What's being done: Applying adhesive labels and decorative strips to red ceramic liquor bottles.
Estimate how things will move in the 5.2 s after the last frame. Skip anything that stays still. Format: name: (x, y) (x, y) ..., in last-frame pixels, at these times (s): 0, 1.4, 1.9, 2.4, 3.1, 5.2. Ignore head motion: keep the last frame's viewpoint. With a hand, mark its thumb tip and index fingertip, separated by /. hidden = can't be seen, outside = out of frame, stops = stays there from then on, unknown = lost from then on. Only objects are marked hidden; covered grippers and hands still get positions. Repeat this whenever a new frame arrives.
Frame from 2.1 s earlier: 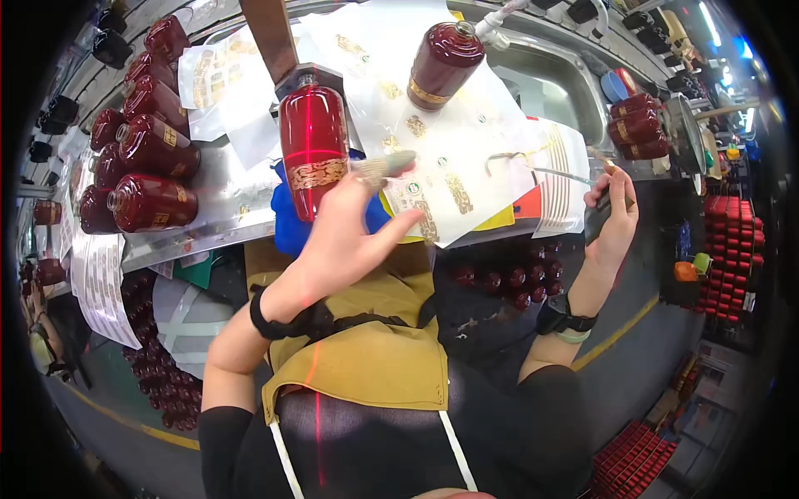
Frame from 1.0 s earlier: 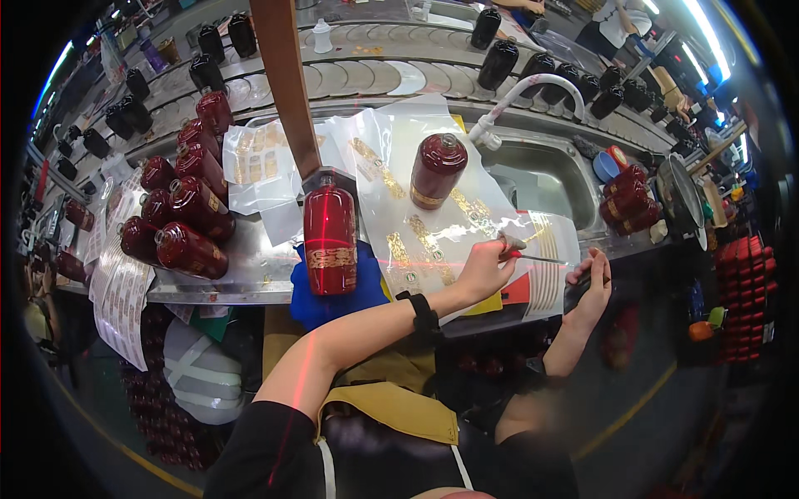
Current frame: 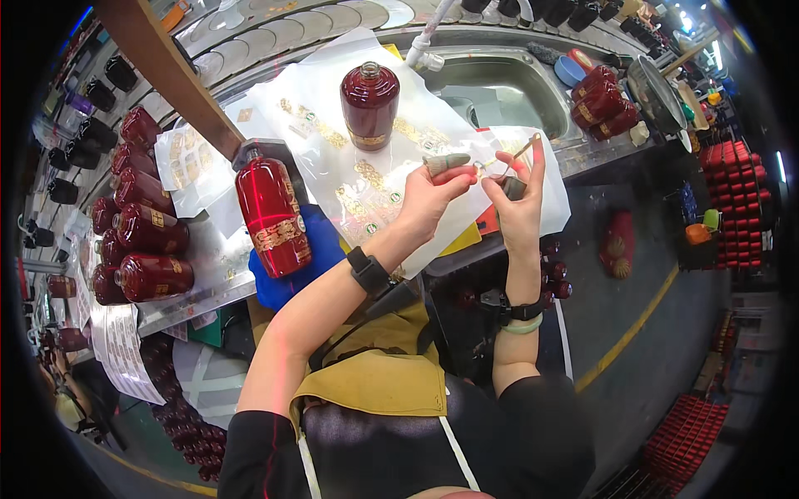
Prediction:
thin gold decorative strip: (509, 160) (363, 261) (297, 279) (306, 277) (305, 266) hidden
dark flat scraper: (512, 190) (396, 264) (346, 298) (356, 270) (353, 257) hidden
left hand: (469, 177)/(466, 159) (297, 292)/(247, 254) (307, 299)/(288, 264) (286, 283)/(274, 262) (286, 266)/(255, 238) unknown
right hand: (485, 179)/(533, 138) (369, 252)/(346, 249) (329, 303)/(298, 267) (326, 275)/(328, 276) (320, 261)/(332, 259) unknown

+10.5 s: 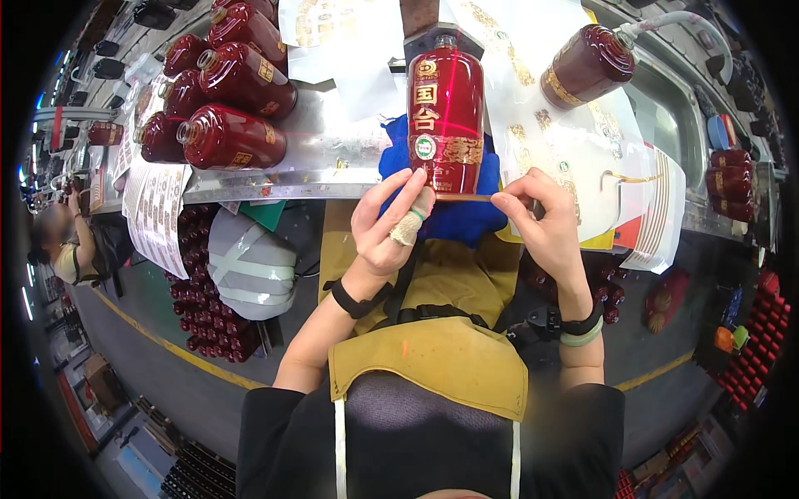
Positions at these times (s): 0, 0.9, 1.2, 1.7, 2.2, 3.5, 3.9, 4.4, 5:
left hand: (423, 200)/(422, 189) (425, 197)/(422, 188) (436, 198)/(431, 199) (424, 194)/(424, 189) (423, 190)/(417, 156) (432, 194)/(431, 191) (422, 192)/(420, 185) (439, 194)/(439, 187) (434, 198)/(435, 194)
right hand: (495, 200)/(504, 201) (488, 199)/(500, 201) (486, 195)/(497, 196) (482, 200)/(493, 200) (482, 199)/(493, 200) (512, 199)/(522, 199) (501, 201)/(513, 201) (497, 196)/(507, 197) (489, 197)/(500, 197)

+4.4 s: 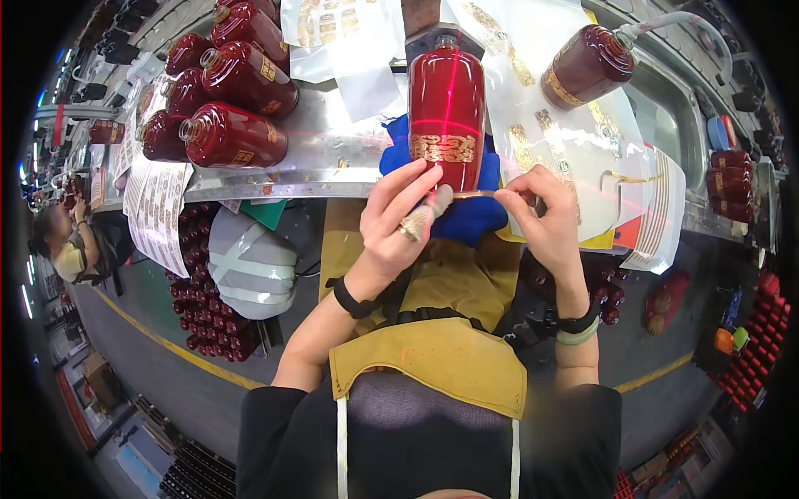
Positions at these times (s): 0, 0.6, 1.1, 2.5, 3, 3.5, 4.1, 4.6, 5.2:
thin gold decorative strip: (472, 195) (467, 195) (453, 196) (456, 194) (441, 195) (441, 195) (447, 195) (454, 195) hidden
dark flat scraper: (538, 206) (530, 207) (518, 207) (510, 204) (499, 196) (500, 194) (505, 194) (506, 197) (459, 221)
left hand: (439, 193)/(439, 186) (434, 197)/(435, 193) (423, 191)/(421, 184) (432, 195)/(439, 185) (420, 192)/(422, 180) (422, 191)/(423, 182) unknown
right hand: (497, 195)/(507, 196) (489, 196)/(500, 196) (475, 198)/(488, 198) (472, 194)/(488, 194) (460, 187)/(475, 189) (456, 191)/(476, 185) (461, 186)/(473, 182) (481, 185)/(478, 180) (470, 194)/(471, 185)

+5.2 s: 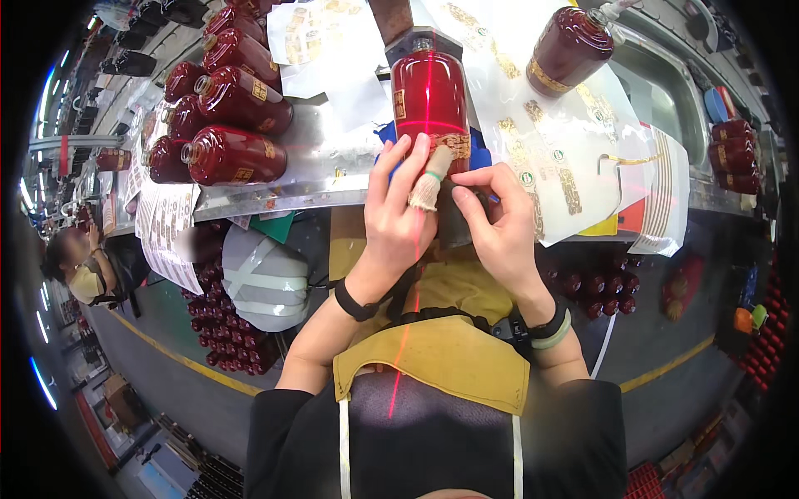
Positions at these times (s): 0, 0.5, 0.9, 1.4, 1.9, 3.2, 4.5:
dark flat scraper: (454, 218) (458, 215) (459, 221) (461, 217) (466, 210) (445, 176) (432, 95)
left hand: (425, 189)/(431, 151) (428, 186)/(433, 151) (429, 192)/(443, 159) (430, 190)/(442, 156) (421, 188)/(419, 142) (424, 189)/(400, 137) (426, 195)/(394, 132)
right hand: (463, 191)/(463, 182) (468, 189)/(468, 184) (468, 187)/(469, 182) (469, 187)/(471, 181) (472, 183)/(474, 178) (463, 178)/(456, 165) (453, 91)/(439, 74)

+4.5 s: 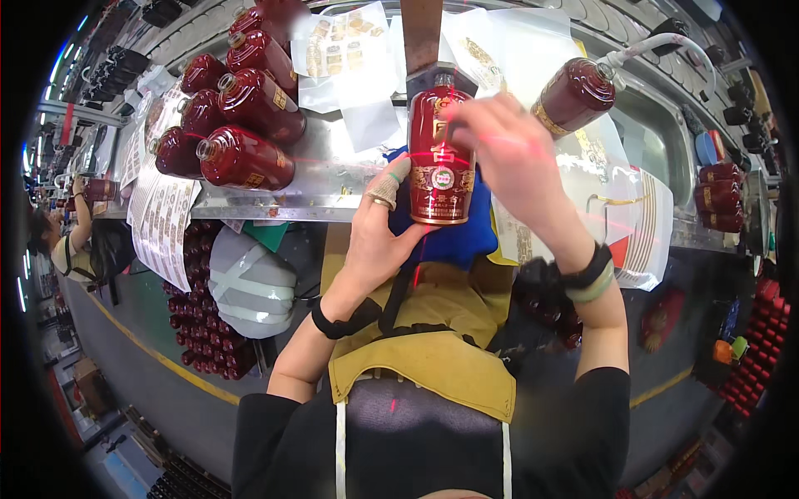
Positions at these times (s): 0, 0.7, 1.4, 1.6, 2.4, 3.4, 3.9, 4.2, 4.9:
red ceramic liquor bottle: (442, 155) (469, 211) (612, 158) (602, 154) stops
dark flat scraper: (449, 130) (555, 167) (643, 168) (634, 157) hidden hidden hidden (677, 85) (518, 138)
clear decal with gold lettering: hidden hidden hidden hidden hidden hidden (655, 98) (641, 56) (460, 86)
left hand: (427, 221)/(406, 159) (479, 217)/(476, 169) (472, 215)/(481, 162) (438, 212)/(442, 168) (444, 199)/(451, 167) (439, 196)/(441, 166) (477, 139)/(480, 94) (550, 92)/(532, 36) (447, 116)/(414, 62)
right hand: (468, 128)/(459, 112) (516, 155)/(526, 144) (630, 147)/(636, 149) (619, 139)/(625, 140) (567, 126)/(595, 115) (614, 126)/(615, 126) (674, 78)/(663, 76) (675, 40)/(653, 32) (500, 79)/(501, 62)

